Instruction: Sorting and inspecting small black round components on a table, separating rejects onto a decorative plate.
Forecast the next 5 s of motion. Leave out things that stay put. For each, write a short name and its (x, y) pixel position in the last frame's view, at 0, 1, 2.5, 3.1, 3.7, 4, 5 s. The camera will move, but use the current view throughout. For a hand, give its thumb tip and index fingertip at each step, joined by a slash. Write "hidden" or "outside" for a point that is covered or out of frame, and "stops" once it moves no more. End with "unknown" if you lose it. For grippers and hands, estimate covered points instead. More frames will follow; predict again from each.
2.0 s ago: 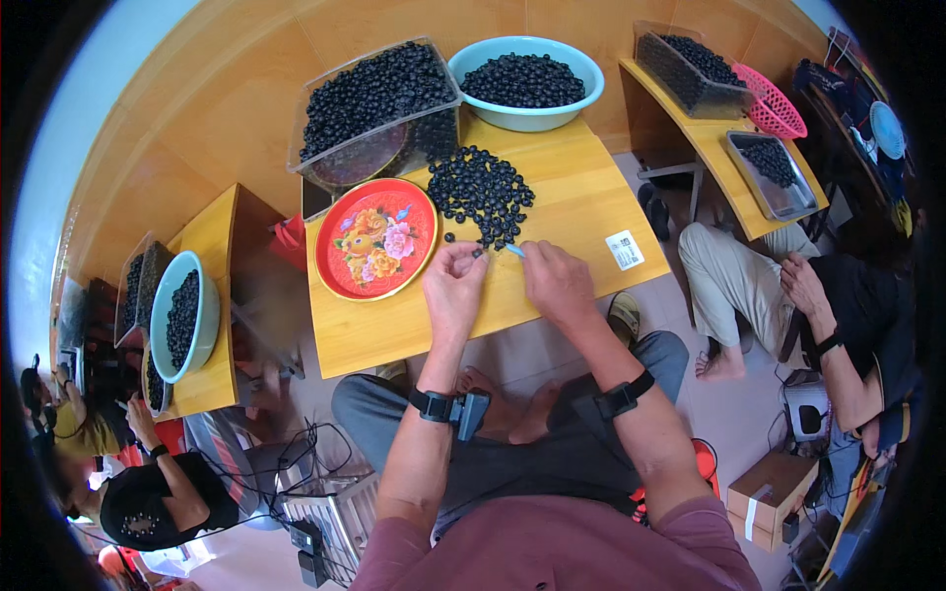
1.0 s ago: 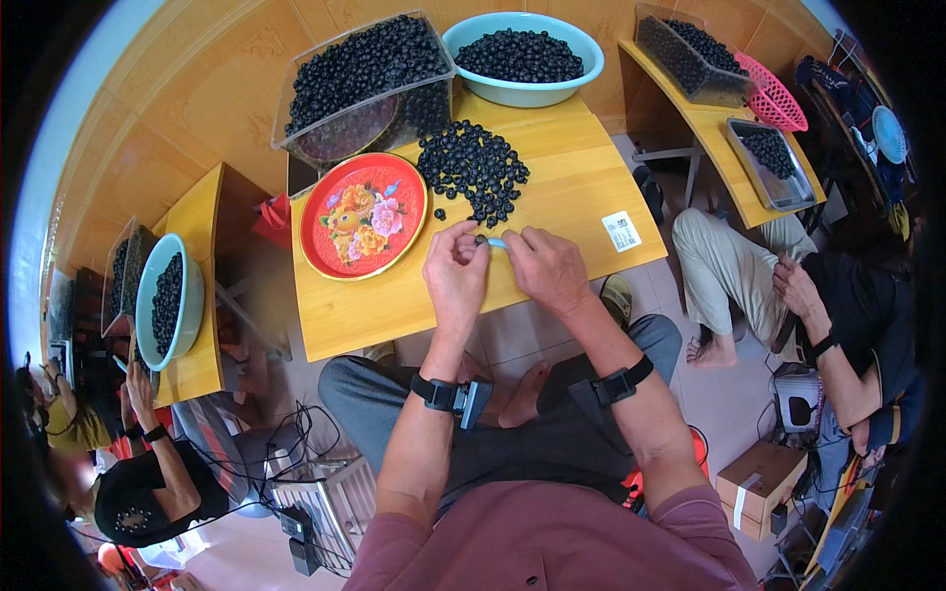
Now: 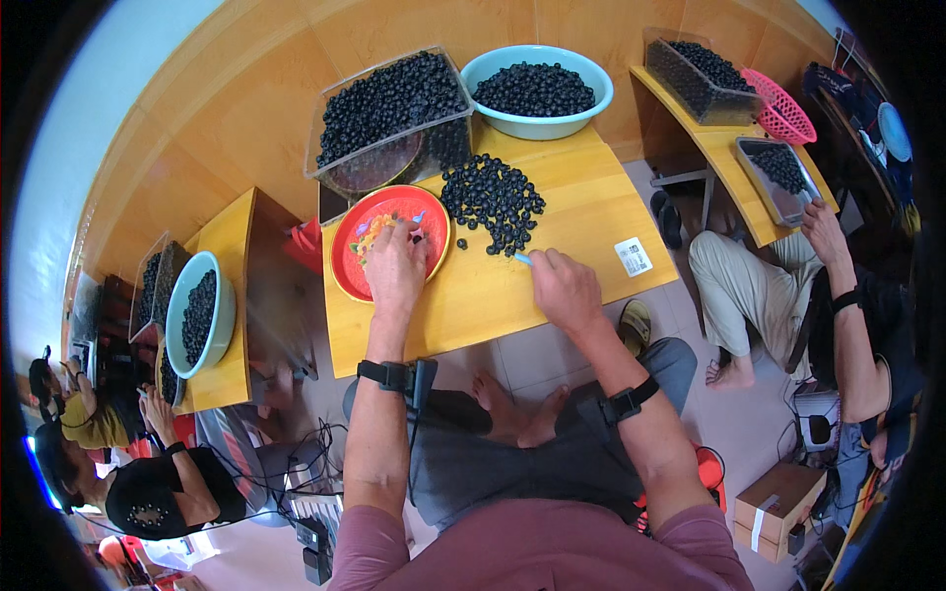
small black round component: (461, 244) (485, 265) (502, 271) (503, 275) (494, 271) (416, 246) (435, 243)
left hand: (420, 243)/(413, 229) (486, 268)/(484, 258) (508, 276)/(499, 257) (507, 282)/(491, 260) (499, 276)/(495, 266) (421, 248)/(417, 238) (496, 256)/(486, 247)

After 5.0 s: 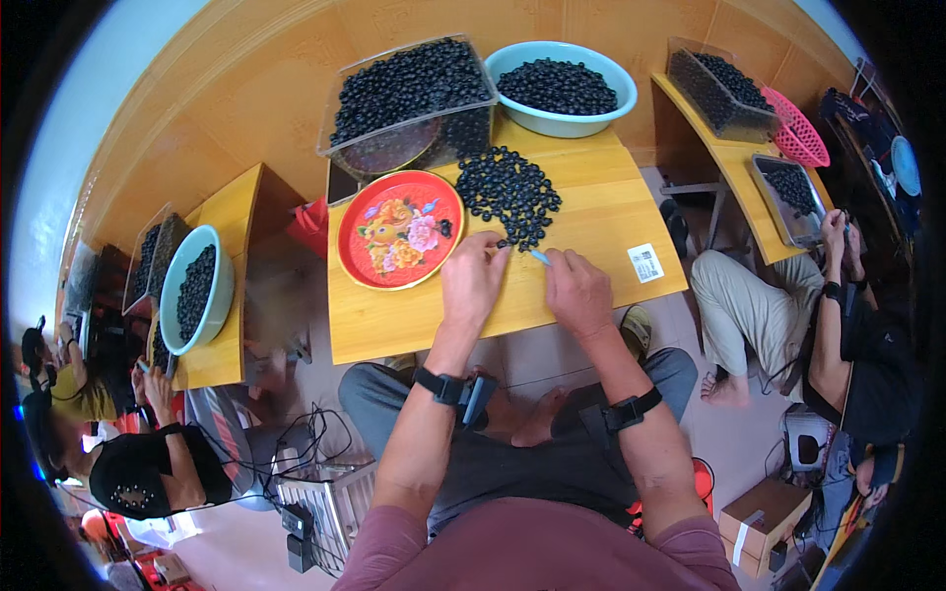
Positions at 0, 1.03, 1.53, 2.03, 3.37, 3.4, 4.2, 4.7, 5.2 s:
small black round component: (501, 244) (518, 259) (518, 259) hidden (412, 224) stops
small black round component: hidden hidden hidden hidden (508, 262) (509, 261) (515, 260) (509, 257) (430, 230)
left hand: (507, 251)/(497, 241) (519, 266)/(510, 245) (521, 264)/(504, 246) (483, 254)/(482, 241) (513, 267)/(506, 254) (514, 267)/(506, 254) (518, 266)/(507, 246) (513, 264)/(505, 247) (442, 237)/(438, 225)

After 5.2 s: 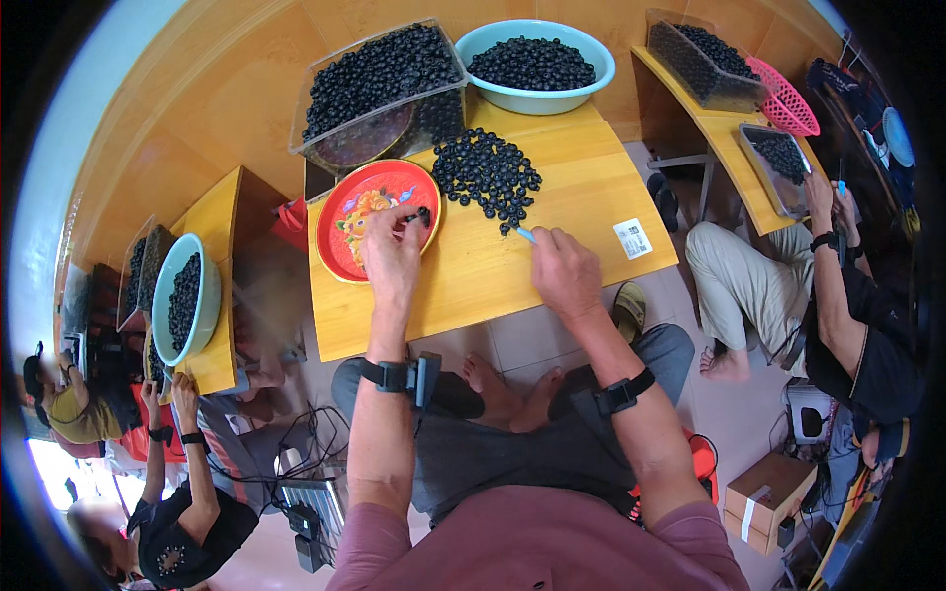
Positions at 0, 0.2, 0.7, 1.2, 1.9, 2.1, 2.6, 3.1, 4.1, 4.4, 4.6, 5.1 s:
left hand: (421, 225)/(416, 213) (455, 224)/(450, 215) (500, 238)/(493, 227) (496, 245)/(492, 239) (494, 246)/(490, 232) (500, 249)/(494, 233) (501, 249)/(494, 232) (502, 250)/(496, 230) (503, 251)/(493, 230) (502, 248)/(483, 226) (503, 248)/(490, 228) (494, 246)/(489, 237)

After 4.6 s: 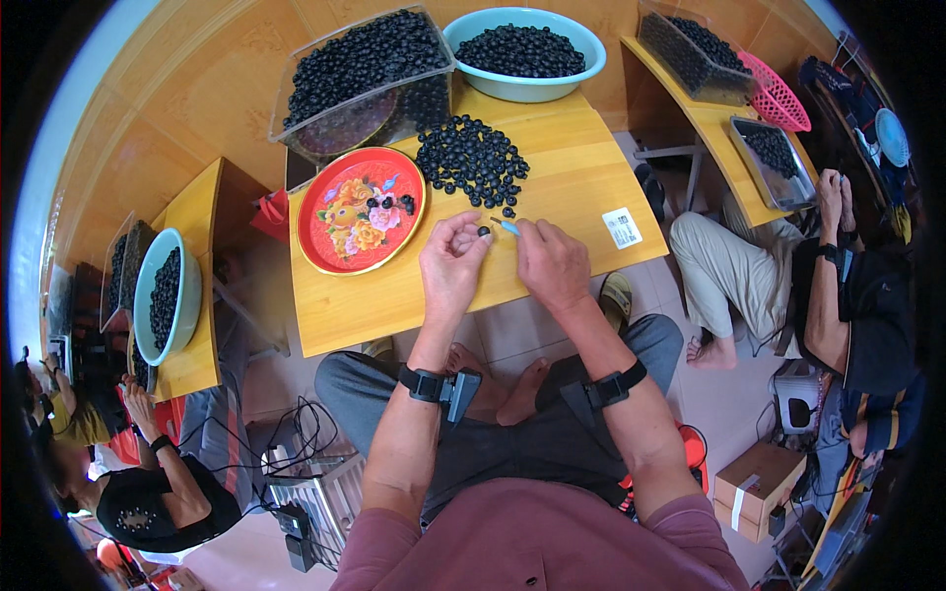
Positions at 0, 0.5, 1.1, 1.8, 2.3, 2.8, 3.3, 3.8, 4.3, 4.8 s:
small black round component: (483, 230) (480, 230) (396, 195) (396, 195) (396, 195) (396, 195) (396, 195) (396, 195) hidden hidden
small black round component: hidden hidden hidden (460, 216) (486, 227) (487, 229) (486, 229) (479, 226) hidden hidden
left hand: (489, 237)/(477, 216) (480, 235)/(475, 226) (466, 210)/(473, 193) (473, 220)/(475, 204) (492, 232)/(478, 213) (490, 235)/(478, 211) (491, 233)/(474, 212) (482, 231)/(477, 218) (444, 204)/(439, 188) (480, 213)/(471, 203)

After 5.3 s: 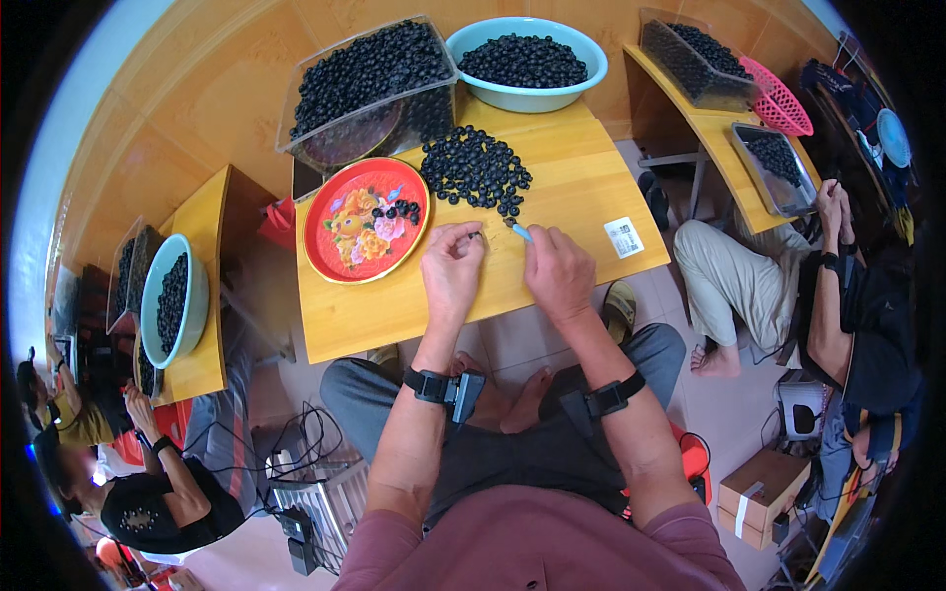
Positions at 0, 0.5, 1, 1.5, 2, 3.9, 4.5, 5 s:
small blue-handled tool: (520, 230) (506, 246) (506, 244) (515, 233) (525, 229) (512, 248) (512, 236) (514, 234)
left hand: (479, 236)/(476, 225) (491, 248)/(485, 225) (492, 247)/(482, 225) (489, 243)/(484, 233) (437, 215)/(436, 199) (496, 249)/(489, 229) (493, 242)/(483, 220) (495, 244)/(488, 231)

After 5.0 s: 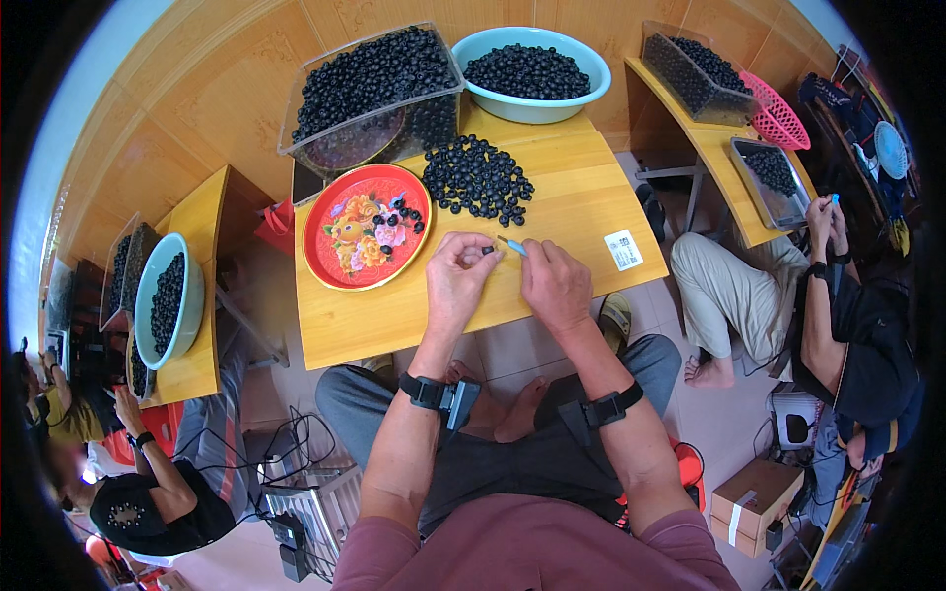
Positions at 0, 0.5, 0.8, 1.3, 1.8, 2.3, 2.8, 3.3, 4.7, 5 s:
small black round component: (488, 250) (482, 245) (482, 244) (493, 248) (480, 242) (387, 224) hidden hidden hidden hidden
left hand: (495, 255)/(488, 242) (488, 252)/(485, 240) (487, 248)/(481, 234) (494, 256)/(488, 233) (485, 250)/(479, 234) (393, 232)/(387, 218) (439, 262)/(433, 254) (455, 251)/(442, 262) (471, 258)/(460, 277) (466, 250)/(455, 267)

